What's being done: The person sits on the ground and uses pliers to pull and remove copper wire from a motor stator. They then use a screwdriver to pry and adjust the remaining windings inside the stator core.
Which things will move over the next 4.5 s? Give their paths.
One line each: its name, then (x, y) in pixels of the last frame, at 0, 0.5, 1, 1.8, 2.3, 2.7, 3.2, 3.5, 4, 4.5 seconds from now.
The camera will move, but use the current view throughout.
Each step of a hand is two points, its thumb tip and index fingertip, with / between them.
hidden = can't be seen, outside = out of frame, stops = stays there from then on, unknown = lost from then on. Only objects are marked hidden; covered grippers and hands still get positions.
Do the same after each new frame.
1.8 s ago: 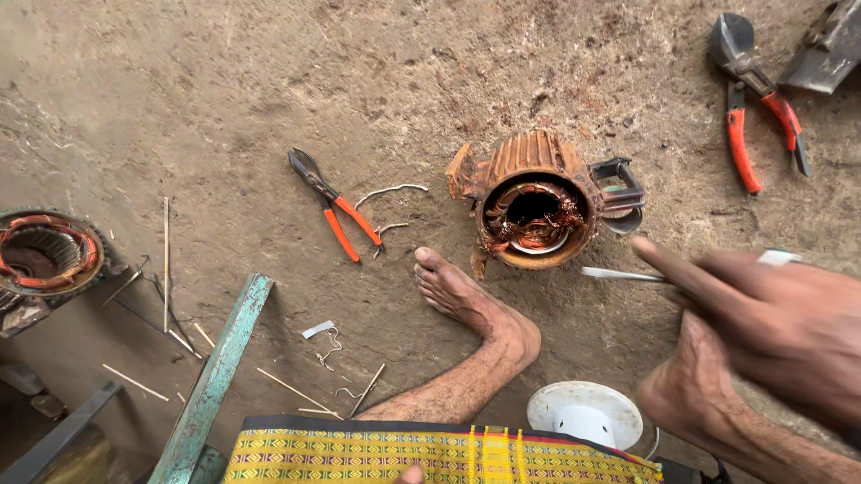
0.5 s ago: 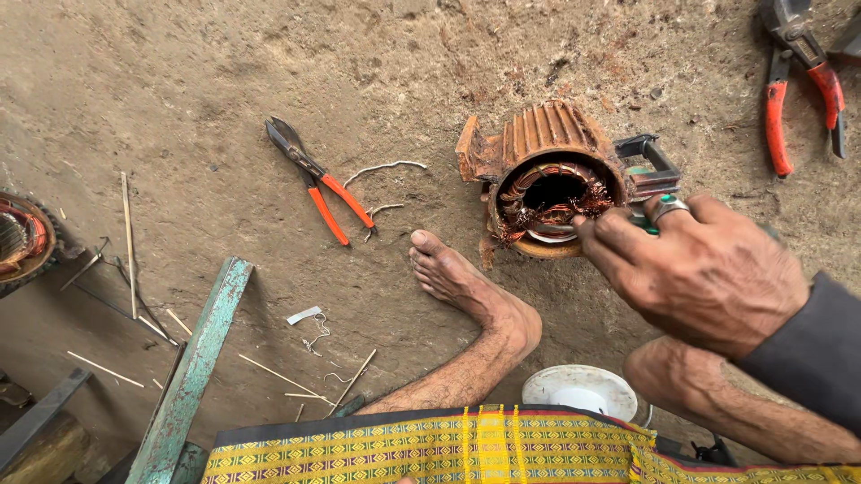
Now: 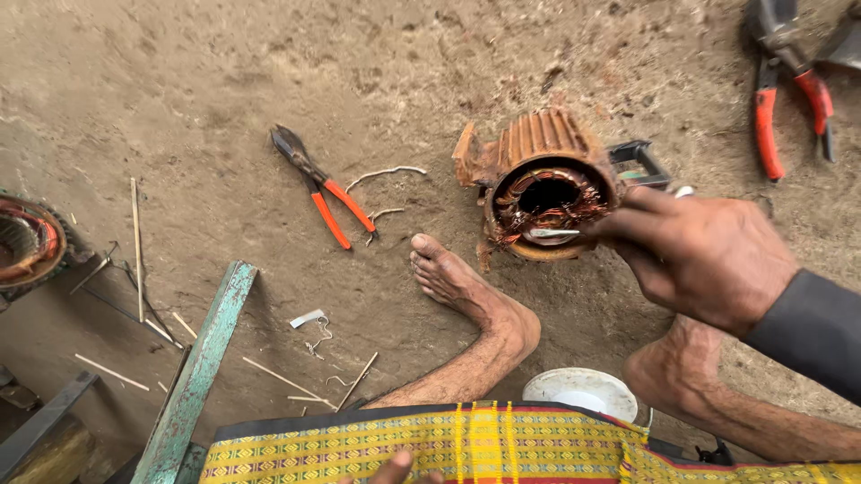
rusty brown motor stator: (549, 186) (549, 186) (533, 178) (537, 182) (543, 182) (552, 190) (559, 192) (559, 195) (570, 189) (561, 185)
green-handled screwdriver: (599, 234) (672, 247) (816, 289) (822, 251) (795, 301) (665, 349) (584, 242) (603, 219) (609, 216) (745, 231)
left hand: (460, 445)/(464, 410) (530, 260)/(525, 238) (527, 226)/(523, 210) (513, 197)/(512, 171) (517, 186)/(512, 157) (522, 196)/(511, 179) (541, 187)/(533, 173) (556, 183)/(547, 171) (570, 163)/(563, 153) (595, 200)/(582, 159)
right hand: (625, 247)/(599, 230) (680, 268)/(685, 246) (796, 312)/(787, 286) (811, 275)/(818, 252) (791, 327)/(788, 300) (674, 392)/(674, 336) (591, 267)/(580, 226) (612, 251)/(612, 230) (620, 243)/(621, 212) (674, 247)/(732, 208)

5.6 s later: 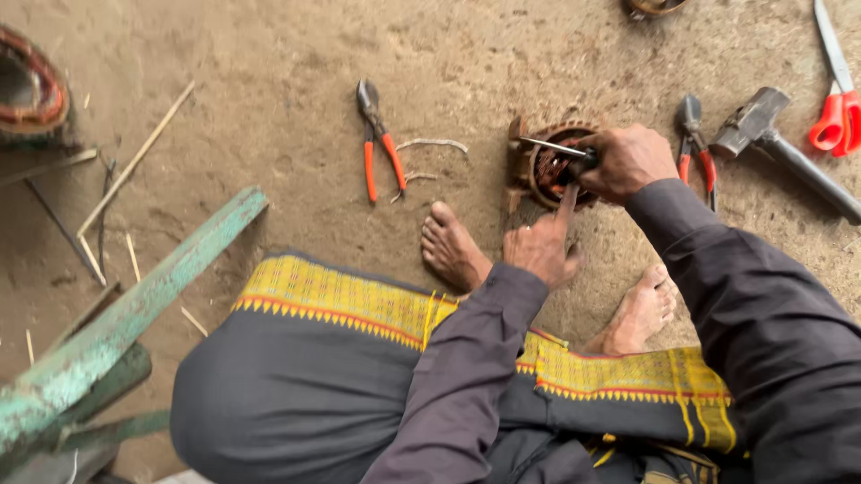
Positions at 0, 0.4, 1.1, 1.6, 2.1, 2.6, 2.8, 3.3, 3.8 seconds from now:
green-handled screwdriver: (568, 152) (601, 129) (579, 245) (557, 198) (583, 209) (553, 227) (574, 258) (613, 238) (676, 211)
left hand: (583, 255)/(566, 177) (635, 289)/(618, 259) (568, 323)/(543, 314) (545, 306)/(525, 291) (535, 293)/(517, 278) (529, 292)/(516, 275) (533, 288)/(518, 272) (521, 238)/(501, 220) (524, 219)/(511, 209)
right hand: (576, 168)/(582, 151) (573, 158)/(585, 143) (596, 239)/(571, 195) (517, 231)/(541, 181) (558, 232)/(562, 211) (544, 248)/(538, 195) (560, 269)/(536, 213) (603, 259)/(598, 254) (661, 198)/(705, 185)

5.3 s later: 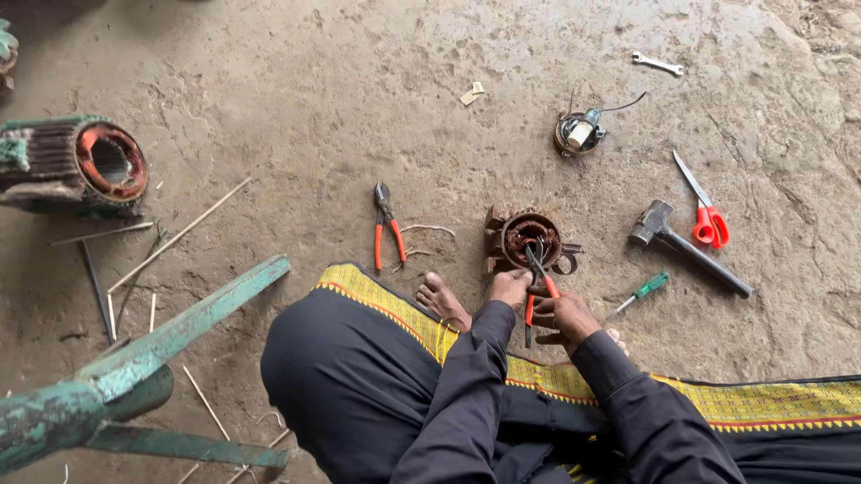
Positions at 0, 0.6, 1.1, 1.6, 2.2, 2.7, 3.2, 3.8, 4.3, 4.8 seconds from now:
rusty brown motor stator: (529, 239) (529, 241) (528, 240) (529, 242) (529, 241) (531, 241) (531, 235) (529, 241) (528, 248) (519, 267)
red-handled cutting pliers with a torn grip: (538, 280) (539, 275) (539, 273) (538, 268) (537, 269) (663, 280) (678, 293) stops
left hand: (538, 259)/(539, 261) (538, 253)/(546, 269) (537, 251)/(540, 273) (557, 265)/(545, 278) (552, 269)/(542, 283) (524, 250)/(494, 197) (521, 242)/(488, 196) (496, 230)/(477, 202) (493, 249)/(486, 236) (472, 277)/(471, 263)
right hand: (535, 305)/(525, 289) (534, 300)/(526, 283) (527, 293)/(523, 276) (528, 281)/(522, 299) (529, 285)/(524, 305) (636, 285)/(675, 295) (521, 253)/(571, 206) (561, 229)/(552, 213) (561, 261)/(553, 245) (539, 302)/(541, 285)

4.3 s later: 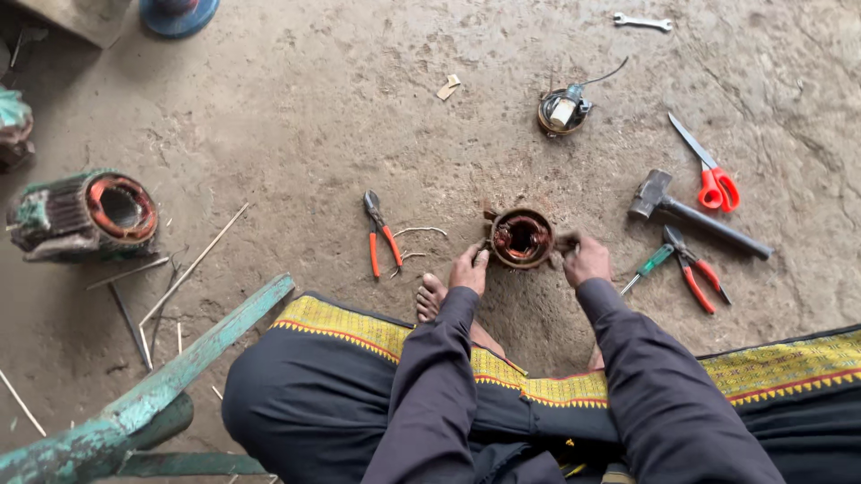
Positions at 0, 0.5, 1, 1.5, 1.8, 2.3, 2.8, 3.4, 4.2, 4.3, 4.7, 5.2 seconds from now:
rusty brown motor stator: (521, 238) (509, 260) (494, 260) (495, 251) (488, 254) (493, 255) (493, 254) (497, 254) (508, 257) (508, 261) (512, 281) (522, 281)
left hand: (493, 241)/(486, 228) (476, 271)/(474, 257) (450, 271)/(445, 247) (472, 256)/(454, 257) (459, 274)/(445, 279) (474, 277)/(454, 278) (469, 279)/(452, 280) (474, 272)/(459, 274) (487, 278)/(473, 279) (485, 287)/(472, 289) (485, 315)/(470, 302) (497, 318)/(481, 305)
right hand: (566, 244)/(555, 229) (548, 288)/(548, 270) (539, 293)/(536, 277) (528, 297)/(526, 277) (523, 301)/(521, 284) (528, 289)/(531, 279) (532, 294)/(528, 277) (530, 289)/(533, 271) (567, 283)/(554, 273) (564, 285)/(551, 276) (560, 294)/(550, 277) (573, 292)/(560, 278)

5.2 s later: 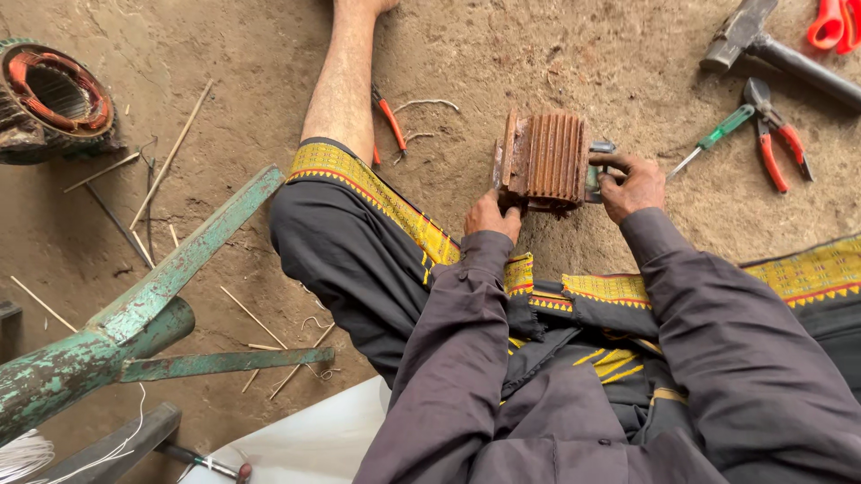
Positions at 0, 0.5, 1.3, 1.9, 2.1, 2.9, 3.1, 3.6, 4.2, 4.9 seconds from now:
rusty brown motor stator: (548, 161) (546, 185) (574, 162) (571, 151) (571, 150) (608, 150) (590, 141) (592, 172) (589, 183) (590, 173)
green-handled screwdriver: (710, 140) (710, 140) (710, 140) (710, 140) (710, 140) (710, 140) (710, 140) (710, 140) (694, 171) (641, 217)
left hand: (516, 205)/(499, 191) (500, 142)/(463, 163) (551, 154)/(523, 132) (568, 154)/(544, 123) (565, 130)/(552, 118) (620, 101)/(638, 102) (574, 176)/(513, 140) (532, 214)/(537, 144) (534, 240)/(532, 166) (582, 214)/(551, 150)
right hand: (606, 173)/(592, 157) (606, 143)/(629, 146) (658, 129)/(636, 127) (584, 155)/(627, 112) (579, 140)/(594, 109) (598, 200)/(607, 186) (641, 149)/(652, 149) (648, 182)/(652, 172) (716, 184)/(697, 160) (640, 257)/(636, 233)

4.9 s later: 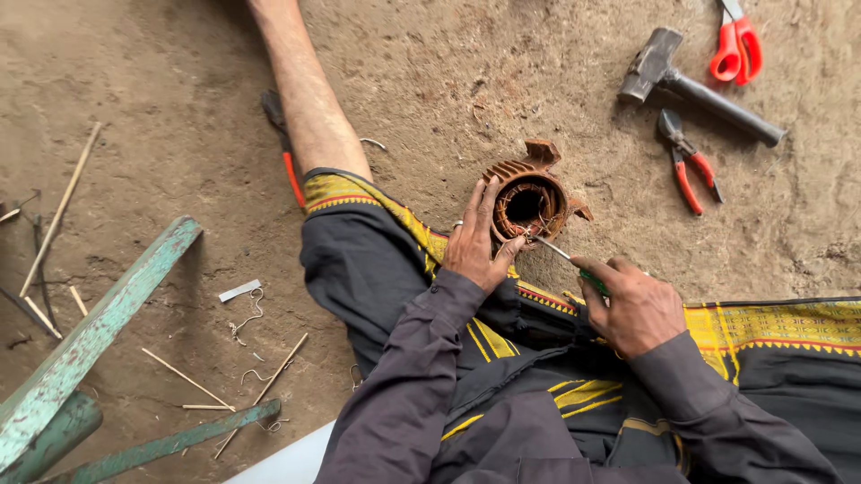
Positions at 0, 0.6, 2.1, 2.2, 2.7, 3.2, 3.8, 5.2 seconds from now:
rusty brown motor stator: (527, 204) (529, 206) (571, 169) (573, 166) (545, 203) (564, 179) (562, 177) (533, 208)
green-handled screwdriver: (576, 265) (572, 268) (664, 226) (661, 225) (629, 246) (651, 229) (668, 229) (570, 270)
left hand: (524, 243)/(488, 181) (538, 271)/(487, 187) (607, 234)/(561, 155) (607, 233)/(558, 157) (538, 282)/(500, 184) (578, 264)/(546, 170) (583, 259)/(546, 169) (539, 269)/(517, 179)
right hand: (581, 285)/(576, 261) (576, 288)/(582, 268) (686, 272)/(667, 264) (680, 272)/(663, 264) (649, 307)/(621, 278) (670, 282)/(650, 265) (683, 286)/(669, 263) (573, 297)/(576, 275)

